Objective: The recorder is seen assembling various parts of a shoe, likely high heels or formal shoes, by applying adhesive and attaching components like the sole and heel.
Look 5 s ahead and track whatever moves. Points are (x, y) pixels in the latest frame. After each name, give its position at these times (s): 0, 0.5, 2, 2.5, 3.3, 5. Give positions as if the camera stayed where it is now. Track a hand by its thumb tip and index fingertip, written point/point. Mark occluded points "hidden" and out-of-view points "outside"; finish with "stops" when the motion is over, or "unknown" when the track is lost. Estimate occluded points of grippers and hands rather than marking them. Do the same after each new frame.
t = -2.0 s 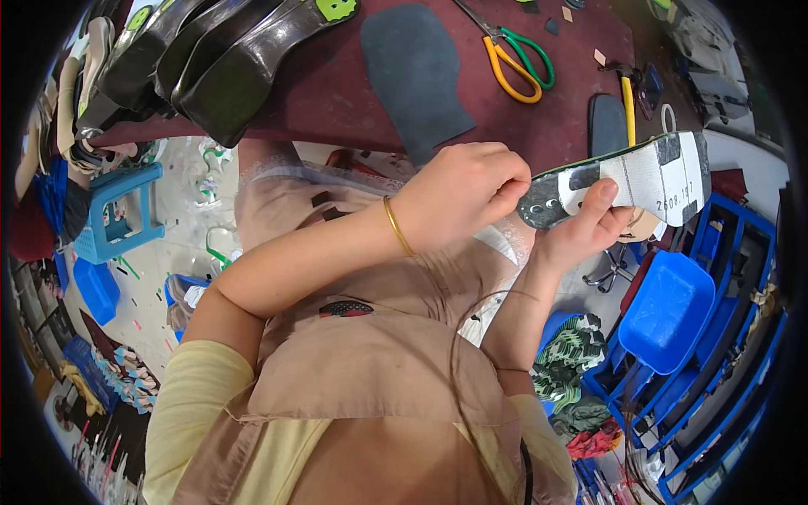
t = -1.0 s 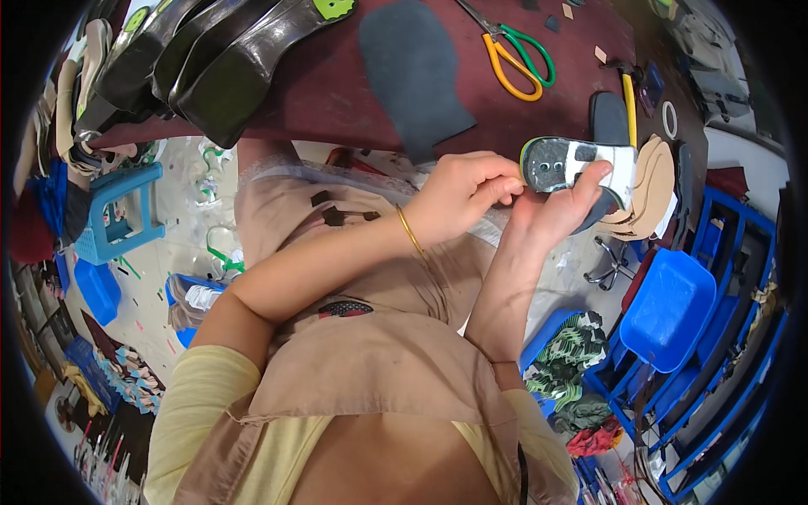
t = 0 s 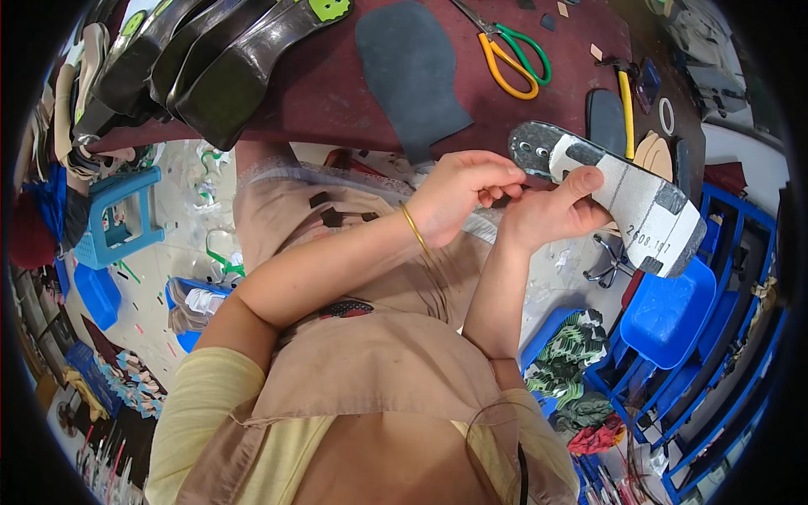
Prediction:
green and white insole board: (611, 189) (601, 173) (475, 167) (464, 180) (438, 180) (536, 108)
green and yellow scissors: (501, 45) (501, 45) (501, 45) (501, 45) (501, 45) (583, 105)
smartphone: (646, 83) (646, 83) (646, 83) (655, 86) (331, 447) (389, 476)
left hand: (513, 172)/(521, 178) (480, 258)/(474, 257) (474, 163)/(486, 171) (465, 181)/(475, 188) (442, 161)/(462, 171) (548, 96)/(550, 84)
right hand: (602, 172)/(606, 166) (609, 176)/(602, 162) (645, 97)/(657, 113) (636, 94)/(663, 112) (416, 447)/(431, 391) (585, 125)/(589, 127)

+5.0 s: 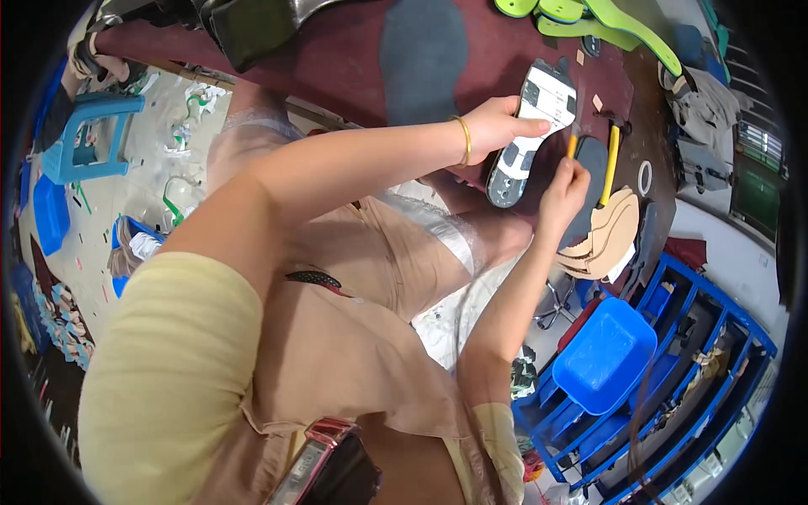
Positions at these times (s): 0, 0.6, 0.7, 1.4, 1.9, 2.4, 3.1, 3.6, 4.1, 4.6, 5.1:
green and white insole board: (533, 133) (523, 125) (521, 123) (487, 64) (479, 37) (491, 42) (486, 52) (476, 50) (470, 82) (466, 78) (472, 90)
green and yellow scissors: (573, 145) (563, 207) (572, 184) (542, 124) stops
left hand: (549, 124)/(551, 116) (538, 131)/(538, 118) (539, 129)/(539, 117) (530, 52)/(508, 36) (518, 30)/outside (524, 59)/(479, 1) (525, 77)/(486, 21) (503, 70)/(485, 26) (461, 13)/(511, 52) (453, 11)/(510, 60) (472, 42)/(506, 93)
right hand: (570, 163)/(573, 166) (575, 238)/(557, 193) (579, 227)/(560, 188) (456, 180)/(483, 172) (467, 155)/(495, 152) (457, 153)/(479, 147) (467, 139)/(505, 136) (457, 187)/(498, 178) (494, 208)/(499, 205) (442, 191)/(446, 189) (504, 167)/(505, 144)

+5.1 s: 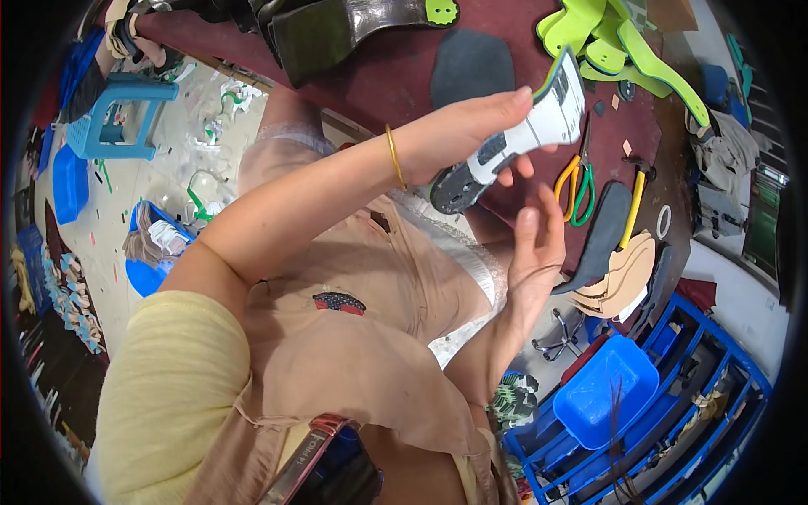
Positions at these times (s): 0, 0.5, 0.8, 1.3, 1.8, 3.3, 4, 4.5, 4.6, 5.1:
green and white insole board: (520, 136) (588, 245) (547, 239) (523, 191) hidden (482, 175) (520, 186) (524, 191) (524, 200) (526, 160)
bronze leather cover with gray backing: (472, 73) (477, 101) (467, 121) (482, 145) (472, 149) (455, 150) (506, 153) (509, 163) (513, 172) (512, 158)
left hand: (527, 91)/(550, 140) (462, 70)/(440, 44) (483, 106)/(487, 82) (497, 96)/(533, 126) (491, 88)/(538, 131) (521, 80)/(525, 120) (502, 171)/(503, 179) (497, 186)/(486, 183) (506, 165)/(495, 190) (499, 53)/(533, 123)
right hand: (539, 210)/(541, 186) (616, 261)/(607, 230) (584, 237)/(556, 211) (541, 220)/(540, 188) unknown

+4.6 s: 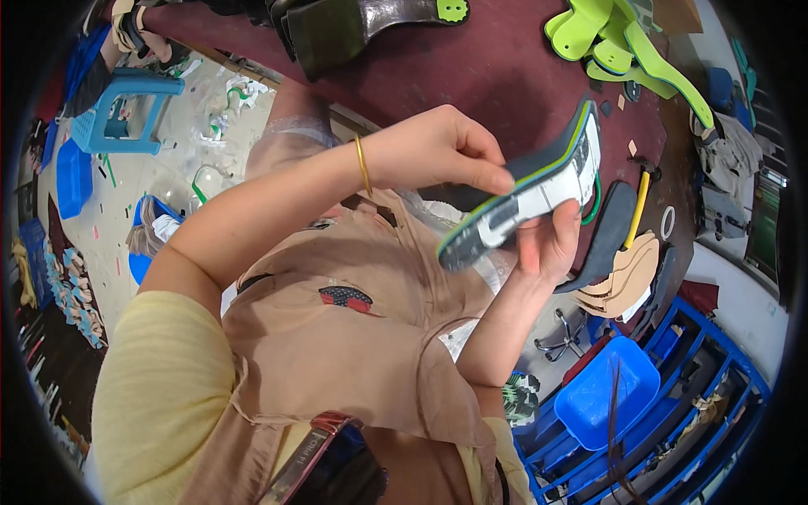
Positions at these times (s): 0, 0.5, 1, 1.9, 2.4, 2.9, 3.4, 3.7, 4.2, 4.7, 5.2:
green and white insole board: (533, 197) (535, 157) (533, 172) (525, 158) (498, 120) (522, 129) (533, 146) (534, 157) (519, 96) (502, 119) (506, 132)
bronze leather cover with gray backing: (524, 168) (523, 153) (521, 155) (513, 146) (490, 117) (506, 124) (516, 142) (517, 151) (515, 87) (504, 107) (501, 111)
left hand: (517, 160)/(504, 186) (510, 52)/(542, 121) (522, 106)/(529, 139) (551, 164)/(558, 157) (529, 119)/(540, 125) (541, 138)/(535, 164) (554, 150)/(539, 181) (555, 168)/(555, 189) (546, 77)/(535, 100) (529, 166)/(547, 161) (512, 182)/(524, 160)
right hand: (575, 206)/(564, 167) (517, 167)/(536, 148) (553, 173)/(561, 150) (538, 187)/(539, 164) (524, 174)/(523, 145) (555, 141)/(538, 167) (556, 157)/(533, 178) (591, 164)/(553, 152) (528, 190)/(544, 172) (577, 209)/(574, 208) (545, 199)/(550, 211)

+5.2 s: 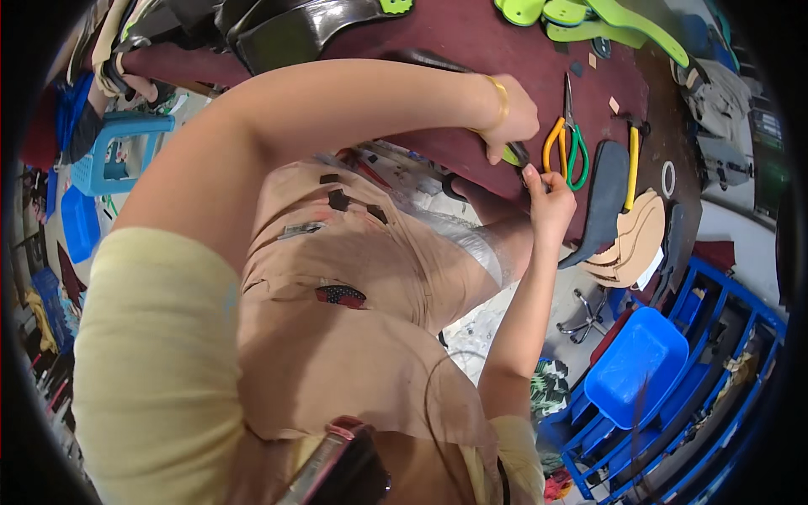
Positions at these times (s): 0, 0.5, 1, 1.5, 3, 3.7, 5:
green and white insole board: (473, 107) (418, 139) (427, 171) (425, 167) (426, 205) (425, 194) (448, 158)
bronze leather cover with gray backing: (467, 88) (414, 139) (421, 178) (411, 183) (423, 218) (422, 207) (437, 174)
green and yellow scissors: (567, 136) (567, 136) (567, 136) (567, 136) (496, 164) (565, 116) (524, 91)
left hand: (489, 156)/(498, 132) (475, 158)/(456, 134) (484, 137)/(469, 138) (485, 181)/(476, 155) (477, 87)/(482, 113) (477, 69)/(484, 102) (492, 77)/(509, 87)
right hand: (530, 168)/(539, 181) (535, 195)/(534, 188) (483, 167)/(483, 166) (483, 179)/(489, 173) (472, 176)/(500, 148) (539, 115)/(581, 99) (508, 113)/(495, 123)

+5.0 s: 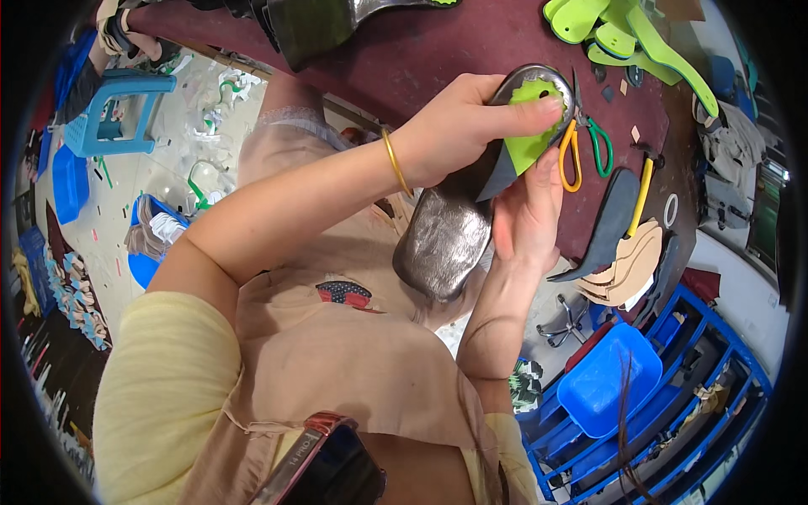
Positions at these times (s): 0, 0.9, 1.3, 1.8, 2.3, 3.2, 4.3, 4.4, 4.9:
green and white insole board: (486, 177) (495, 190) (490, 197) (480, 169) (484, 237) (501, 116) (461, 115) stops
bronze leather cover with gray backing: (472, 192) (479, 203) (473, 210) (471, 185) (477, 246) (501, 116) (447, 118) stops
green and yellow scissors: (582, 134) (582, 134) (582, 134) (582, 134) (582, 134) (575, 130) (572, 89) (516, 80) (513, 59)
left hand: (553, 108)/(561, 116) (556, 115)/(556, 146) (541, 142)/(545, 152) (524, 115)/(514, 120) (520, 141)/(526, 223) (549, 138)/(533, 122) (437, 91)/(422, 60) (429, 88)/(420, 49) (436, 87)/(429, 43)
right hand: (556, 143)/(537, 148) (560, 158)/(550, 135) (576, 171)/(557, 142) (493, 155)/(535, 151) (548, 181)/(541, 133) (570, 140)/(600, 127) (565, 95)/(544, 95) (522, 85)/(507, 86) (509, 55)/(502, 62)

